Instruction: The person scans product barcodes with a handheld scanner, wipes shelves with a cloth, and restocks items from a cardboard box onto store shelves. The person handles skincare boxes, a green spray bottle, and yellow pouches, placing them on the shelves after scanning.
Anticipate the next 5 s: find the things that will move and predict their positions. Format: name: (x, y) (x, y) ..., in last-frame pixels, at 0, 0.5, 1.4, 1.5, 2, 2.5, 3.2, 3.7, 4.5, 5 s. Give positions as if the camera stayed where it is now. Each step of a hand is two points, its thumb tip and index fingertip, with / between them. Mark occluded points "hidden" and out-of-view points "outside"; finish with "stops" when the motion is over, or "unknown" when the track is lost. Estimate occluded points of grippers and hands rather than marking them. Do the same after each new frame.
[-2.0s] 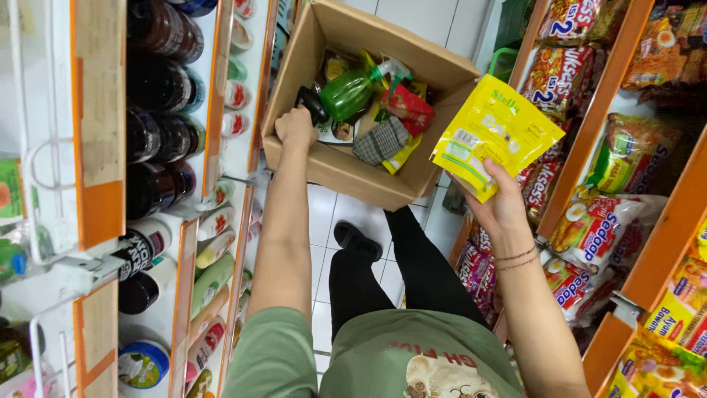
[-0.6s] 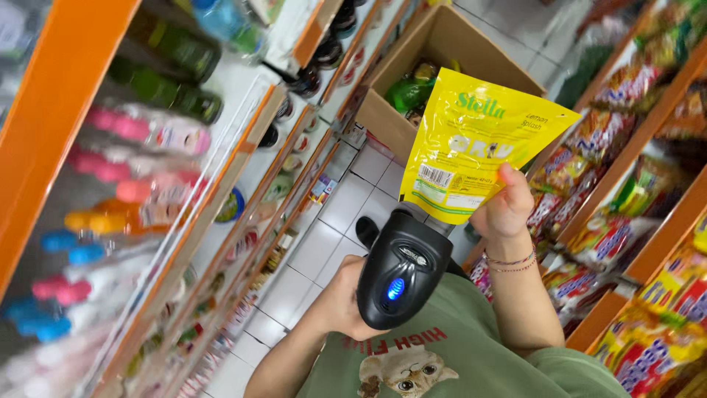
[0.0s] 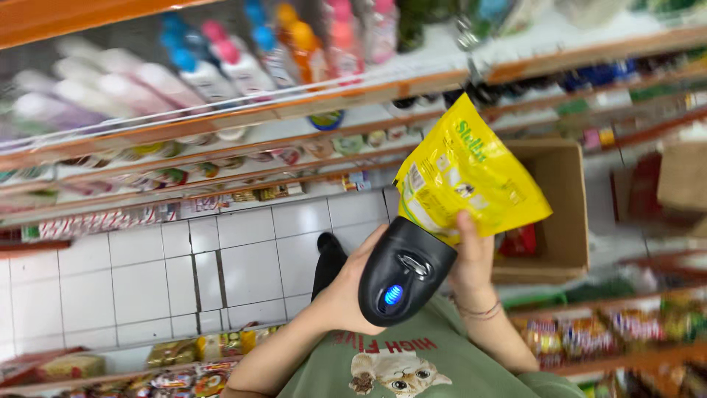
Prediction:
yellow Stella pouch: (468, 177) (314, 135) outside outside outside outside hidden hidden hidden hidden
black handheld barcode scanner: (404, 272) (304, 275) outside outside outside outside (477, 163) (477, 207) (469, 214) (502, 196)
yellow Bagus Fresh pouch: hidden hidden hidden hidden hidden hidden hidden (545, 235) (542, 233) (570, 227)
red Stella pouch: (519, 240) (519, 240) (519, 240) (519, 240) (519, 240) (519, 240) (524, 238) (527, 236) (521, 257) hidden
left hand: (404, 314)/(413, 263) (305, 305)/(314, 224) outside outside outside outside (467, 193)/(472, 173) (477, 225)/(471, 222) (467, 231)/(463, 226) (488, 218)/(505, 208)
right hand: (462, 214)/(466, 179) (291, 197)/(321, 115) outside outside unknown

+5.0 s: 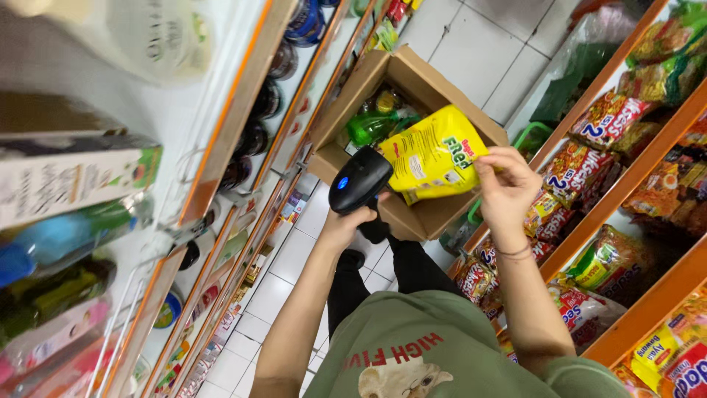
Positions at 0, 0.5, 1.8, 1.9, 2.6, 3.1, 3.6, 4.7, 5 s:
black handheld barcode scanner: (359, 181) (284, 260) outside outside outside outside outside outside outside
yellow Bagus Fresh pouch: (434, 156) (375, 181) (215, 254) (180, 300) outside outside hidden hidden hidden
left hand: (369, 216)/(374, 188) (323, 298)/(315, 223) outside/(267, 385) outside/(264, 391) outside outside unknown
right hand: (477, 161)/(479, 159) (418, 205)/(398, 158) (240, 286)/(247, 252) (253, 293)/(235, 268) outside outside unknown

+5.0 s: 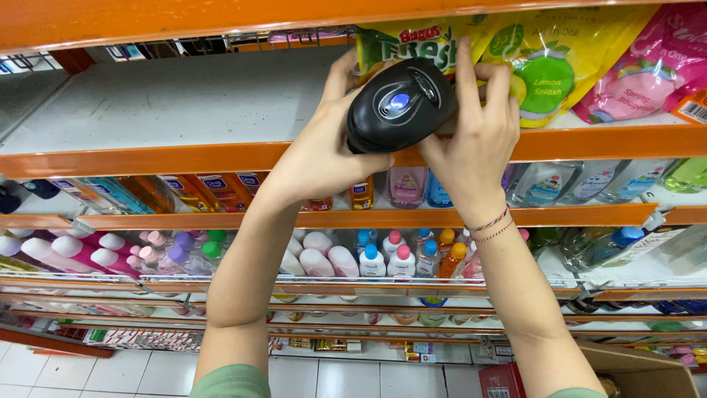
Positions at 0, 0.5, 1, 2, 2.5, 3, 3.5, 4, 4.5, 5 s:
black handheld barcode scanner: (400, 106) (333, 118) (503, 314) outside outside outside outside outside hidden hidden
yellow Bagus Fresh pouch: (415, 50) (426, 91) (426, 91) hidden hidden hidden hidden hidden hidden hidden
left hand: (385, 165)/(400, 74) (355, 173)/(318, 88) (477, 356)/(477, 306) outside outside outside outside outside outside outside
right hand: (422, 115)/(468, 46) (434, 114)/(499, 63) (522, 287)/(548, 271) outside outside outside outside outside outside outside

